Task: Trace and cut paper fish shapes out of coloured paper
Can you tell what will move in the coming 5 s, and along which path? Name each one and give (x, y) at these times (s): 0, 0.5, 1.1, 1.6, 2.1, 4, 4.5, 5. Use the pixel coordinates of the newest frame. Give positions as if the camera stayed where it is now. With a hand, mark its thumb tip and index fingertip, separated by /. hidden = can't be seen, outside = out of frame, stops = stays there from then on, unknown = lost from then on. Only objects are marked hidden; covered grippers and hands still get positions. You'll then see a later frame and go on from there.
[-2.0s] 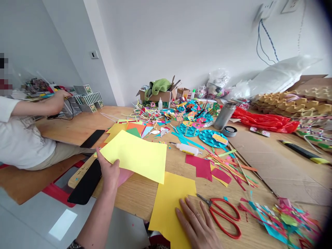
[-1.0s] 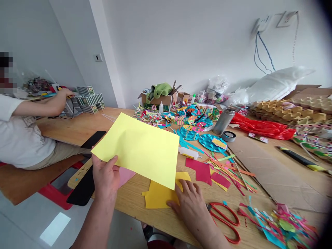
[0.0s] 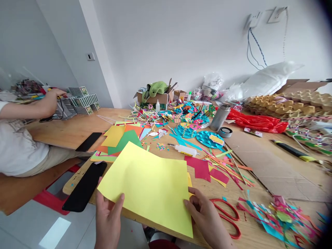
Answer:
light yellow paper sheet: (149, 187) (155, 196) (150, 197) (151, 196) (154, 180) stops
white paper fish template: hidden hidden hidden hidden hidden hidden (164, 123) (180, 171)
left hand: (122, 190)/(102, 179) (126, 205)/(105, 193) (178, 215)/(184, 206) (183, 214)/(181, 206) (179, 207)/(176, 203) unknown
right hand: (184, 197)/(182, 191) (195, 210)/(192, 199) (195, 210)/(192, 196) (183, 186)/(182, 169) (185, 187)/(178, 174) (162, 128)/(163, 126) (164, 123)/(165, 121) (184, 176)/(185, 182)

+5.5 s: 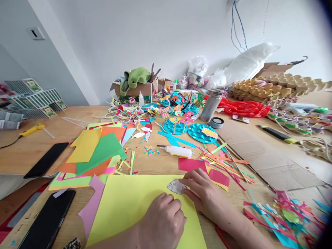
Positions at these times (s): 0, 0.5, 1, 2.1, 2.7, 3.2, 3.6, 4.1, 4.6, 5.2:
left hand: (182, 215)/(179, 221) (181, 211)/(180, 218) (184, 213)/(185, 194) stops
right hand: (184, 188)/(177, 184) (181, 189)/(177, 183) (190, 185)/(180, 178) (193, 181)/(182, 181) (196, 179)/(186, 179) (192, 183)/(181, 182) (191, 183)/(182, 186) (194, 180)/(185, 181) (192, 183)/(180, 182) (197, 182)/(183, 178)

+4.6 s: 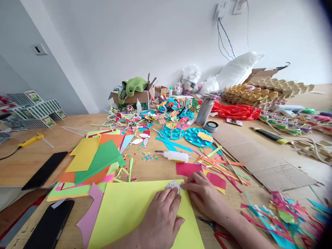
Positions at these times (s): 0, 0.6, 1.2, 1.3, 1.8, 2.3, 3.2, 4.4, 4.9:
clear pen with black tip: (162, 151) (162, 151) (162, 151) (162, 151) (162, 151) (164, 146) (185, 165) (186, 169) (191, 165)
right hand: (190, 187)/(177, 186) (194, 185)/(181, 182) (225, 167)/(220, 161) (200, 152)/(197, 154) (162, 150)/(161, 148) (159, 146)/(159, 143) (186, 164)/(181, 165) (179, 170)/(177, 174) (182, 166)/(181, 170)

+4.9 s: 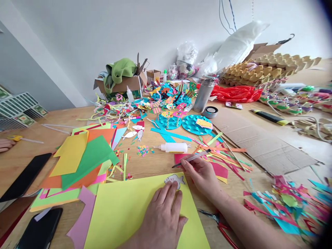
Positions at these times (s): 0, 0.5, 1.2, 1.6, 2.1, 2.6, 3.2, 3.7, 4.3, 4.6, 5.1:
clear pen with black tip: (191, 158) (189, 160) (179, 167) (178, 167) (179, 167) (178, 167) (179, 164) (181, 162) (183, 163) (182, 165) (185, 161)
left hand: (188, 217)/(182, 193) (189, 218)/(182, 193) (189, 219)/(181, 192) (189, 218)/(182, 192) (189, 218)/(182, 192) (188, 218)/(182, 192) (189, 216)/(181, 191) (190, 215)/(182, 190) (190, 206)/(183, 190) (187, 202)/(182, 185) (187, 203)/(182, 188)
right hand: (182, 160)/(180, 164) (180, 162)/(179, 166) (171, 172)/(171, 177) (171, 173)/(170, 178) (171, 171)/(170, 177) (171, 171)/(171, 177) (173, 168)/(174, 174) (175, 165)/(175, 171) (175, 169)/(175, 171) (176, 169)/(175, 172) (178, 168)/(179, 171)

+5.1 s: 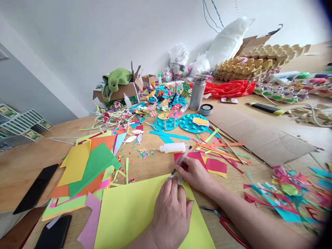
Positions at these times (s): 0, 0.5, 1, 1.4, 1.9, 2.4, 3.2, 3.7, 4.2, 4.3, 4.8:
clear pen with black tip: (182, 160) (184, 158) (184, 158) (185, 158) (185, 158) (186, 159) (187, 159) (188, 158) (189, 159) (190, 160) (192, 160)
left hand: (189, 200)/(183, 186) (188, 200)/(182, 185) (187, 199)/(182, 185) (188, 200)/(182, 185) (188, 200)/(182, 185) (188, 200)/(182, 185) (187, 198)/(184, 179) (187, 197)/(184, 179) (187, 194)/(184, 180) stops
right hand: (177, 167)/(178, 170) (179, 165)/(181, 170) (180, 165)/(181, 169) (180, 165)/(182, 169) (181, 165)/(182, 169) (183, 168)/(185, 172) (182, 169)/(185, 173) (184, 167)/(186, 171) stops

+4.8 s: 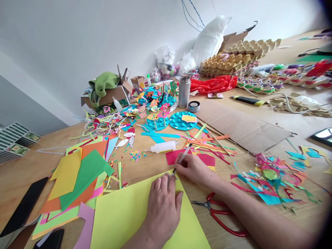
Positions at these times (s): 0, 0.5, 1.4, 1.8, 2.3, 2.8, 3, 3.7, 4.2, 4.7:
clear pen with black tip: (182, 158) (184, 157) (184, 158) (184, 158) (188, 162) (188, 162) (188, 162) stops

